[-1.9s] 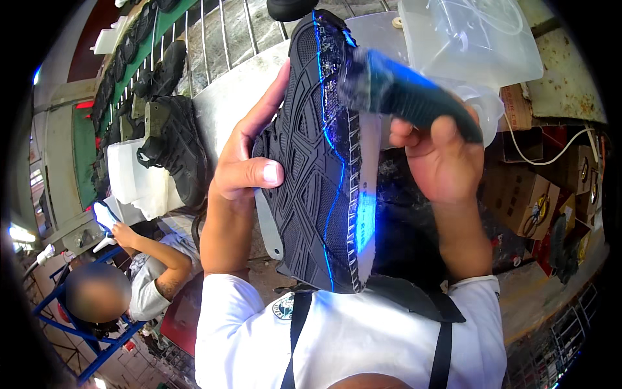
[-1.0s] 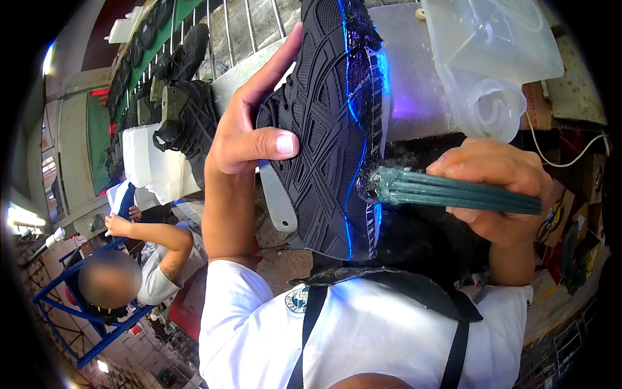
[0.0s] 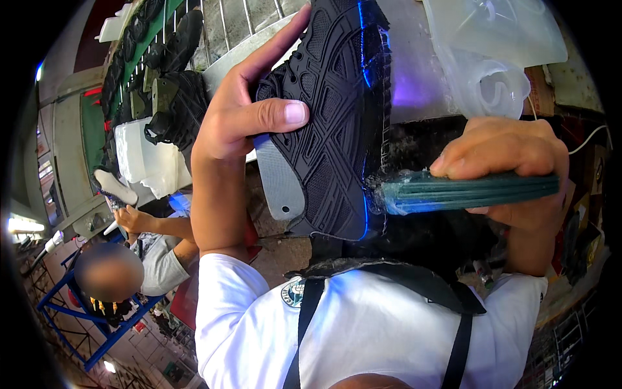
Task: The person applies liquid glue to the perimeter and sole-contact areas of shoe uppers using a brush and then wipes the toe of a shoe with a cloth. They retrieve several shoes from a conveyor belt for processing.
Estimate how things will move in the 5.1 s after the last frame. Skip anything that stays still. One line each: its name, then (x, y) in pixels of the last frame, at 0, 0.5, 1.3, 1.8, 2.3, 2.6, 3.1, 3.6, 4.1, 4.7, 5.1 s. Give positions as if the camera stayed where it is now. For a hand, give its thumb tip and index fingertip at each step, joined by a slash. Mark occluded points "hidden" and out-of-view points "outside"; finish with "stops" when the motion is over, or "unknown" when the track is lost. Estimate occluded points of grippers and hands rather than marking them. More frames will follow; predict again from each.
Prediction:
black shoe upper on a pale grey last: (326, 126) (336, 123) (315, 117) (312, 116) (322, 121) (315, 115) (311, 143) (321, 151) (320, 152) (286, 164) (230, 94)
teal-handled glue brush: (465, 192) (476, 170) (497, 103) (508, 160) (545, 149) (568, 111) (559, 84) (546, 108) (529, 124) (404, 202) (496, 102)
left hand: (300, 113)/(304, 21) (286, 96)/(306, 38) (262, 82)/(281, 20) (260, 73)/(276, 33) (244, 88)/(286, 69) (257, 118)/(294, 111) (297, 163)/(351, 177) (322, 171)/(371, 183) (337, 168)/(371, 195) (261, 158)/(323, 157) (159, 142)/(202, 56)
right hand: (472, 221)/(462, 175) (518, 184)/(493, 161) (531, 140)/(471, 70) (506, 202)/(490, 166) (540, 188)/(522, 146) (554, 143)/(526, 96) (530, 113)/(486, 77) (546, 125)/(520, 100) (545, 152)/(530, 141) (418, 221)/(402, 166) (562, 157)/(481, 88)

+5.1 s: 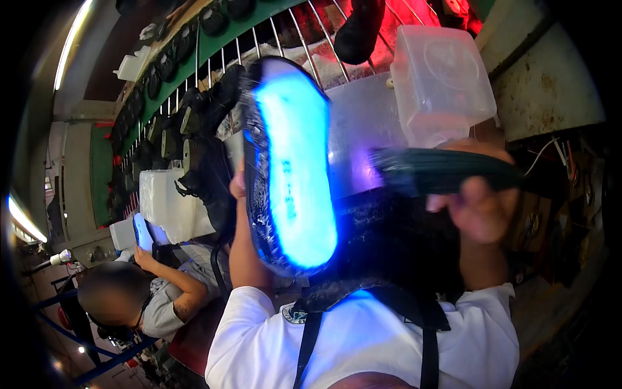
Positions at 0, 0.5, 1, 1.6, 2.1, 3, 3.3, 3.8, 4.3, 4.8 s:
black shoe upper on a pale grey last: (290, 165) (270, 67) (304, 34) (315, 34) (327, 30) stops
teal-handled glue brush: (442, 170) (498, 156) (501, 172) (500, 168) (498, 163) (499, 176) (495, 173) (494, 166) (494, 164) (475, 166)
black shoe upper on a green last: (220, 97) (220, 97) (220, 97) (220, 97) (220, 97) (233, 88) (230, 85) (229, 91) stops
left hand: (239, 190)/(275, 135) (269, 66)/(263, 39) (294, 26)/(319, 18) (300, 25)/(334, 18) (220, 79)/(205, 88) (226, 102)/(216, 72) (231, 84)/(211, 73) (228, 94)/(206, 78) (229, 90)/(196, 78) (193, 160)/(161, 160)
right hand: (476, 185)/(437, 164) (518, 176)/(502, 147) (521, 191)/(497, 163) (517, 182)/(492, 160) (522, 172)/(501, 160) (521, 184)/(508, 168) (517, 182)/(503, 168) (517, 173)/(501, 165) (517, 174)/(502, 164) (477, 179)/(481, 159)

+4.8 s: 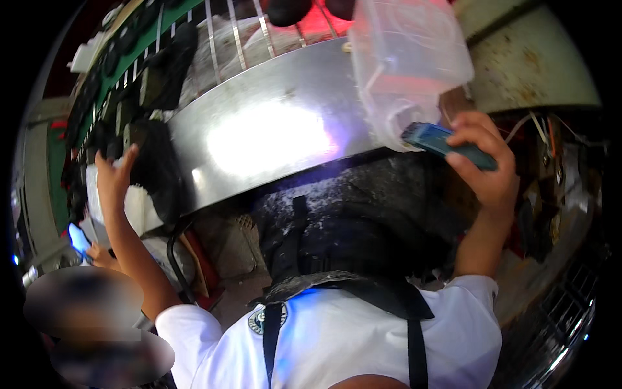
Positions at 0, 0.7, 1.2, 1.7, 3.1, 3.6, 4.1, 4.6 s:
teal-handled glue brush: (449, 144) (419, 119) (419, 119) (419, 119) hidden hidden hidden hidden
black grey-striped shoe upper on a green last: (155, 167) (155, 164) (211, 142) (211, 132) (210, 124) stops
small rolled white cloth: hidden hidden hidden (269, 107) (250, 113) (250, 114) (248, 111) (246, 108)
left hand: (133, 148)/(102, 152) (149, 158)/(125, 145) (210, 147)/(183, 114) (205, 140)/(183, 107) (207, 141)/(178, 107) stops
right hand: (451, 158)/(457, 137) (464, 99)/(466, 88) (486, 110)/(493, 104) (270, 116)/(270, 101) (250, 120)/(253, 109) (251, 120)/(252, 109) (249, 118)/(251, 106) (245, 116)/(249, 102)

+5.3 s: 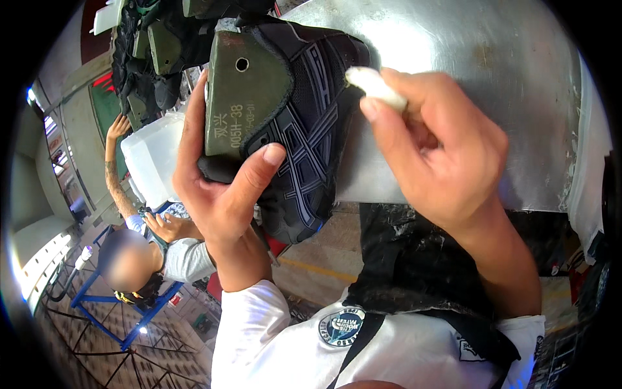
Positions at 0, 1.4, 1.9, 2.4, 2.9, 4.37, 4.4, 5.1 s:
black grey-striped shoe upper on a green last: (286, 122) hidden (272, 120) (279, 123) stops
small rolled white cloth: (376, 88) (367, 65) (362, 66) (360, 81) (367, 72) (363, 82) (361, 84) (396, 53)
right hand: (372, 93)/(383, 70) (371, 86)/(373, 65) (363, 91)/(369, 70) (357, 94)/(367, 75) (361, 85)/(370, 73) (360, 90)/(368, 78) (360, 91)/(368, 78) (384, 73)/(397, 43)

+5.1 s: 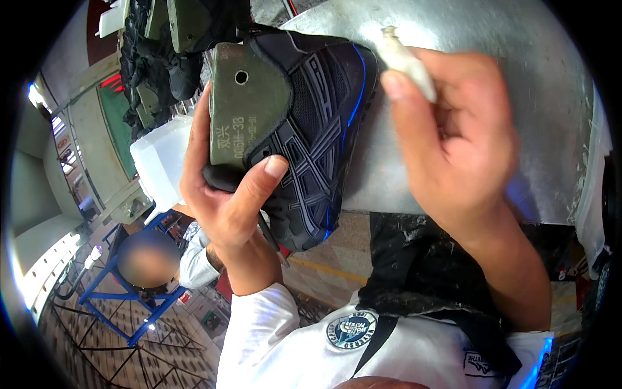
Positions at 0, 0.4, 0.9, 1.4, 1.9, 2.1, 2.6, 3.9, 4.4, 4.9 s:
black grey-striped shoe upper on a green last: (290, 129) (288, 129) (281, 130) (281, 132) (277, 130) (272, 131) (272, 133) (280, 131) (299, 234) (325, 305)
small rolled white cloth: (407, 64) (392, 186) (382, 179) (409, 95) (398, 71) (398, 68) (354, 96) (385, 74) (502, 314) (537, 321)
left hand: (281, 160)/(214, 88) (279, 168)/(213, 97) (270, 171)/(208, 99) (274, 170)/(211, 99) (270, 171)/(207, 100) (257, 168)/(208, 98) (263, 174)/(208, 101) (274, 172)/(212, 96) (306, 246)/(288, 296) (349, 318)/(367, 365)
right hand: (395, 85)/(409, 54) (389, 178)/(397, 123) (375, 188)/(380, 139) (391, 116)/(396, 71) (392, 94)/(391, 42) (395, 84)/(387, 38) (365, 109)/(353, 70) (387, 88)/(377, 42) (484, 305)/(514, 312) (528, 312)/(553, 315)

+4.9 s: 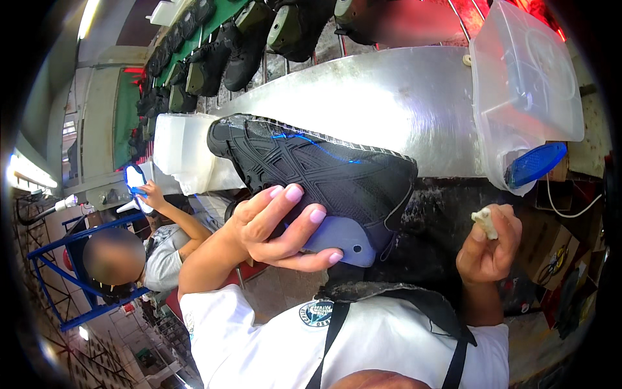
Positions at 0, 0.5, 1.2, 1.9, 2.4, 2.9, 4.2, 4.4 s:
black grey-striped shoe upper on a green last: (316, 185) (317, 182) outside outside outside outside outside outside
small rolled white cloth: (485, 222) (493, 214) (503, 244) (548, 277) (569, 175) hidden (559, 277) (543, 261)
left hand: (325, 231)/(346, 254) (325, 234)/(355, 259) outside outside unknown
right hand: (474, 223)/(493, 205) (488, 217)/(502, 201) (491, 249)/(512, 234) (543, 294)/(558, 272) (566, 186)/(573, 179) (561, 158)/(564, 147) (556, 290)/(563, 278) (543, 275)/(549, 260)

